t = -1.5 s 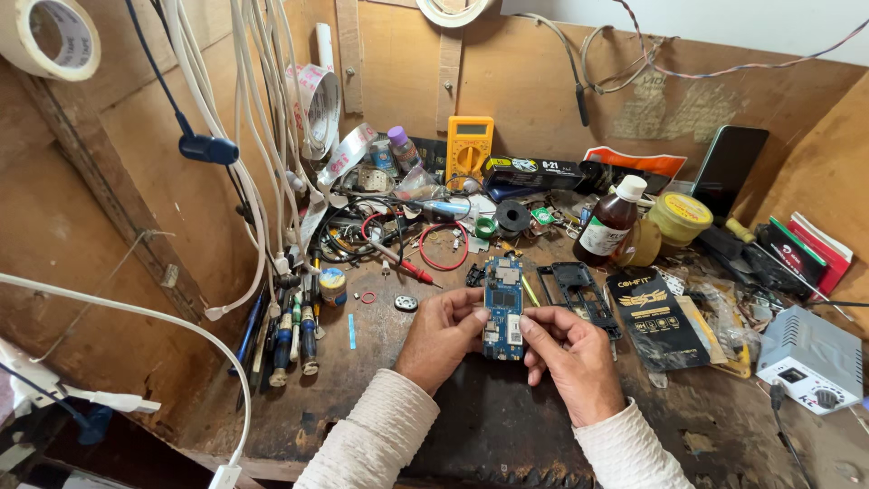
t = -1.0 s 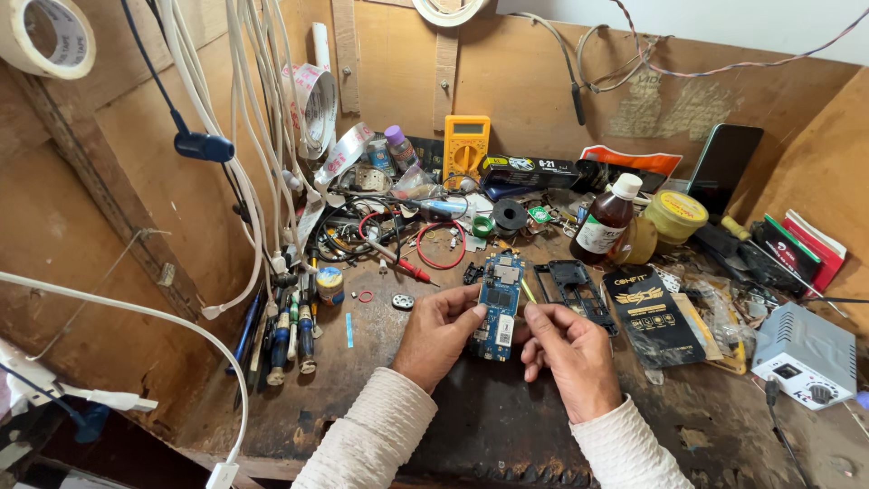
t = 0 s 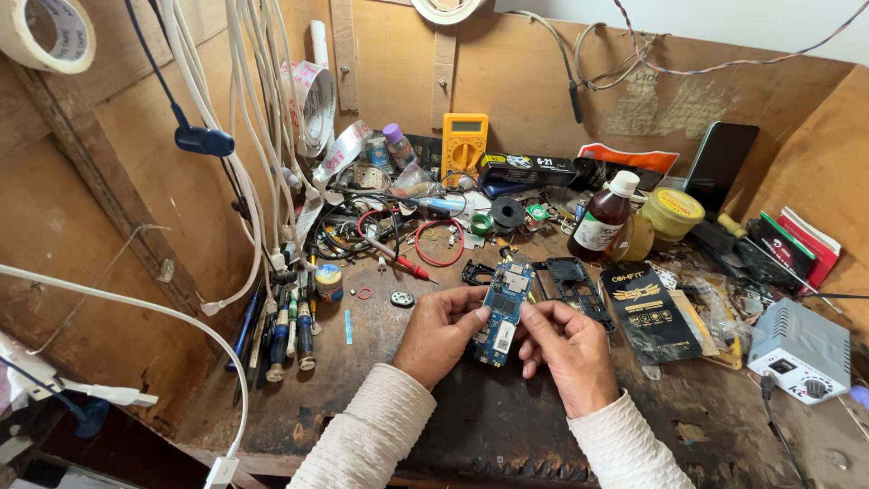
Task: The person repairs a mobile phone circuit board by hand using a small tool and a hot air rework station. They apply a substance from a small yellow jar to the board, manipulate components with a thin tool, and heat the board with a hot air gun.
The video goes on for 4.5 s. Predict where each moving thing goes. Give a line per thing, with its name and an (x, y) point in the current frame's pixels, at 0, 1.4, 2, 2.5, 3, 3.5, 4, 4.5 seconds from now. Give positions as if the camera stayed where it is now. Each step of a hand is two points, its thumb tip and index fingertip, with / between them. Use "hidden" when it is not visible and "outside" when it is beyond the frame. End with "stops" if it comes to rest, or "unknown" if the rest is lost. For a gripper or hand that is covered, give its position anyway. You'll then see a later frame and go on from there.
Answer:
blue phone circuit board: (502, 314) (519, 355) (505, 357) (487, 353) (477, 346) (536, 312) (481, 322) (478, 328)
left hand: (487, 312)/(496, 293) (493, 330)/(518, 324) (491, 332)/(519, 331) (479, 323)/(509, 325) (466, 315)/(498, 319) (440, 324)/(452, 320) (359, 306)/(366, 265) (358, 291)/(361, 252)
right hand: (526, 310)/(516, 319) (516, 329)/(522, 291) (505, 343)/(516, 291) (519, 334)/(535, 292) (492, 381)/(495, 348) (588, 299)/(581, 284) (518, 297)/(520, 290) (519, 301)/(532, 296)

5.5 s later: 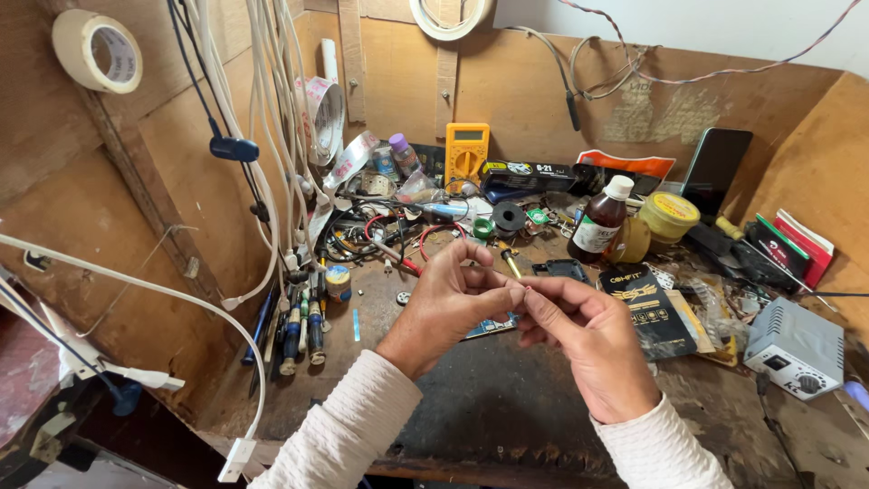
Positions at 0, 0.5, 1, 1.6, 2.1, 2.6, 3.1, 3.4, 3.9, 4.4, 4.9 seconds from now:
blue phone circuit board: (489, 327) (489, 327) (489, 327) (523, 310) (526, 305) (503, 321) (498, 355) (503, 377) (505, 389) (503, 373) (503, 362)
small red rubber band: (520, 285) (523, 307) (532, 326) (572, 342) (572, 350) (584, 343) (572, 334) (549, 337) (535, 365) (539, 347) (530, 323)
left hand: (512, 291)/(491, 268) (510, 303)/(493, 283) (519, 321)/(504, 299) (505, 315)/(490, 286) (516, 337)/(490, 303) (504, 321)/(489, 309) (505, 340)/(500, 330) (507, 358)/(504, 342) (516, 372)/(511, 355) (516, 352)/(512, 343) (514, 329)/(510, 331)
right hand: (536, 301)/(518, 290) (565, 304)/(544, 308) (569, 305)/(545, 303) (577, 341)/(557, 327) (576, 349)/(562, 334) (581, 346)/(577, 325) (551, 352)/(559, 305) (535, 381)/(530, 301) (524, 408)/(512, 333) (545, 376)/(541, 341) (555, 342)/(559, 317)

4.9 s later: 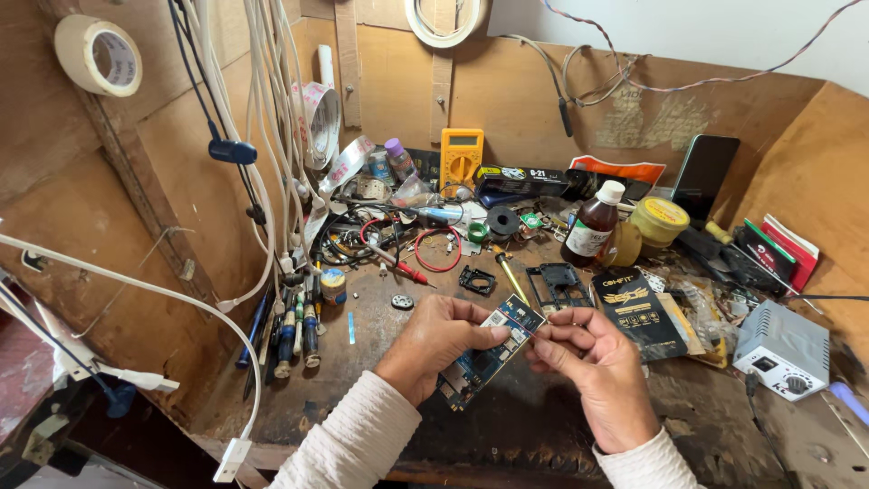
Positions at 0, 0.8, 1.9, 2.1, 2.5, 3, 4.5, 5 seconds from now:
blue phone circuit board: (489, 353) (484, 328) (478, 322) (475, 321) (470, 319) (469, 319) (410, 324) (418, 329)
small red rubber band: (520, 323) (462, 297) hidden hidden hidden hidden hidden hidden
left hand: (504, 331)/(501, 333) (475, 311)/(462, 297) (462, 348)/(447, 293) (459, 345)/(446, 291) (457, 346)/(442, 294) (459, 345)/(443, 296) (424, 338)/(409, 292) (436, 350)/(426, 302)
right hand: (545, 343)/(549, 318) (500, 378)/(534, 329) (508, 345)/(524, 291) (505, 342)/(519, 287) (530, 332)/(539, 299) (557, 328)/(559, 313) (459, 334)/(467, 288) (462, 347)/(469, 298)

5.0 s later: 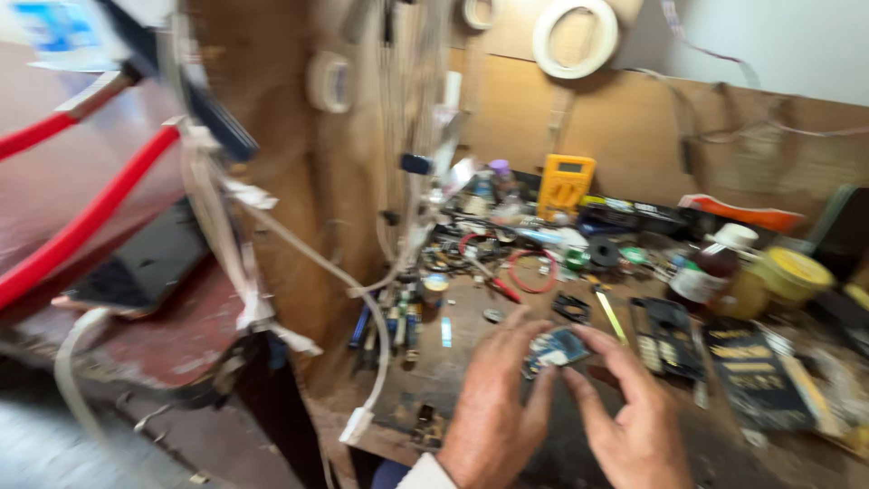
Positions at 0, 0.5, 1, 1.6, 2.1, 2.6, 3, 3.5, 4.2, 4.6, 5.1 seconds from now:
blue phone circuit board: (554, 350) (575, 351) (584, 351) (575, 339) (577, 348) stops
yellow jar with yellow-labelled lid: (792, 276) (792, 276) (792, 276) (792, 276) (792, 276) (792, 276) (808, 283) (777, 339) (708, 371) outside (824, 276)
left hand: (548, 373)/(545, 325) (561, 377)/(547, 322) (555, 371)/(562, 323) (555, 353)/(551, 308) (576, 346)/(574, 306) (624, 366)/(624, 325) (710, 344)/(699, 322) (717, 294)/(769, 321) (647, 335)/(671, 364) (653, 363)/(660, 369) (616, 356)/(626, 359)
right hand: (568, 376)/(581, 328) (613, 387)/(628, 354) (621, 373)/(635, 354) (597, 367)/(602, 345) (707, 326)/(722, 310) (840, 323)/(859, 271) (798, 304)/(818, 258) (730, 377)/(752, 314) (681, 407)/(681, 352) (831, 332)/outside (788, 296)/(836, 259)

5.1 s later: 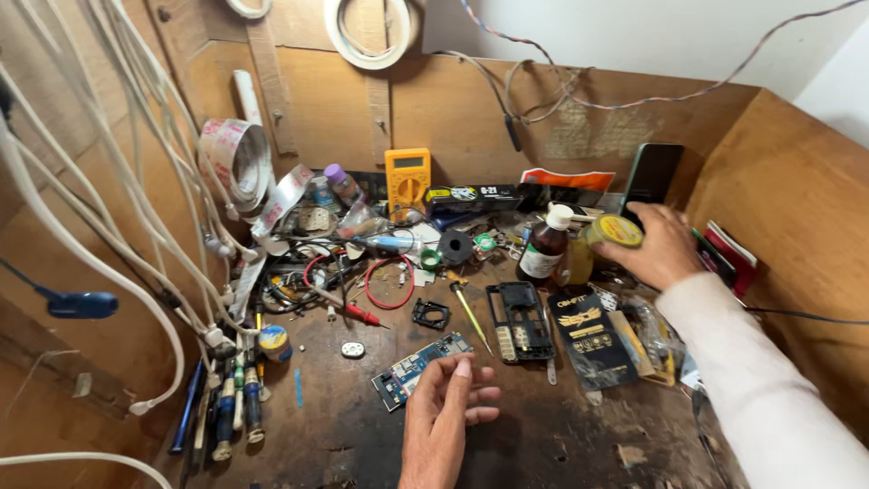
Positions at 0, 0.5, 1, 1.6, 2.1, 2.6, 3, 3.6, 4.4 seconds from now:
translucent yellow flux jar: (576, 261) (583, 266) (573, 270) (555, 324) (476, 410) (462, 412) (451, 406) (420, 412) (237, 448)
jar lid with red label: (585, 261) hidden hidden (568, 304) (495, 405) (500, 386) (596, 332) (564, 316) (568, 318)
left hand: (460, 366)/(474, 360) (463, 380)/(480, 375) (475, 385)/(491, 381) (472, 362)/(509, 365) (445, 373)/(477, 383) (419, 371)/(472, 374) (406, 375)/(451, 362) (370, 385)/(442, 379) (164, 461)/(251, 411)
right hand: (599, 250)/(626, 208) (569, 291)/(584, 244) (563, 296)/(582, 250) (579, 331)/(580, 288) (473, 443)/(486, 363) (489, 414)/(498, 359) (567, 360)/(600, 299) (538, 328)/(553, 289) (267, 378)/(254, 329)

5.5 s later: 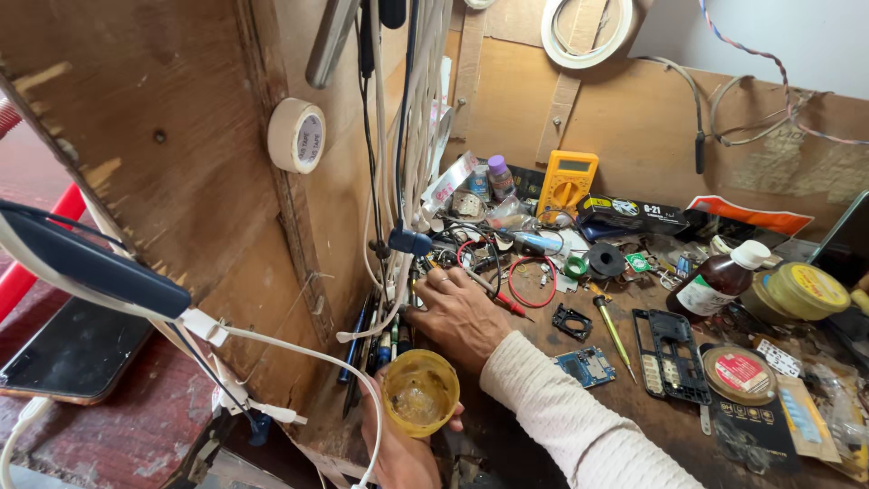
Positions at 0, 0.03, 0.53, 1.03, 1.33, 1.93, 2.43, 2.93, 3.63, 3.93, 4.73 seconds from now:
blue phone circuit board: (578, 368) (578, 368) (578, 368) (578, 368) (578, 368) (578, 368) (578, 368) (578, 368) (578, 368) (578, 368) (585, 385)
translucent yellow flux jar: (420, 393) (420, 393) (429, 395) (440, 394) (501, 372) (534, 390) (535, 392) (537, 395) (498, 342) (498, 346) (478, 338)
thin yellow and black tool: (420, 272) (420, 272) (479, 264) (559, 254) (595, 350) (576, 391) (570, 390) (572, 399) (646, 421) (644, 421) (635, 422)
left hand: (357, 384)/(412, 362) (358, 384)/(413, 362) (371, 384)/(423, 360) (381, 371)/(435, 354) (469, 326)/(515, 363) (519, 338)/(542, 375) (519, 339)/(544, 375) (520, 338)/(546, 375) (532, 344)/(498, 317) (534, 364)/(478, 313) (573, 405)/(551, 347)
right hand: (425, 325)/(412, 310) (424, 327)/(412, 312) (446, 320)/(437, 300) (534, 269)/(545, 257) (584, 357)/(582, 331) (603, 413)/(588, 386) (602, 414)/(583, 384) (600, 418)/(585, 394) (650, 425)/(646, 417) (644, 420)/(649, 416) (630, 425)/(642, 416)

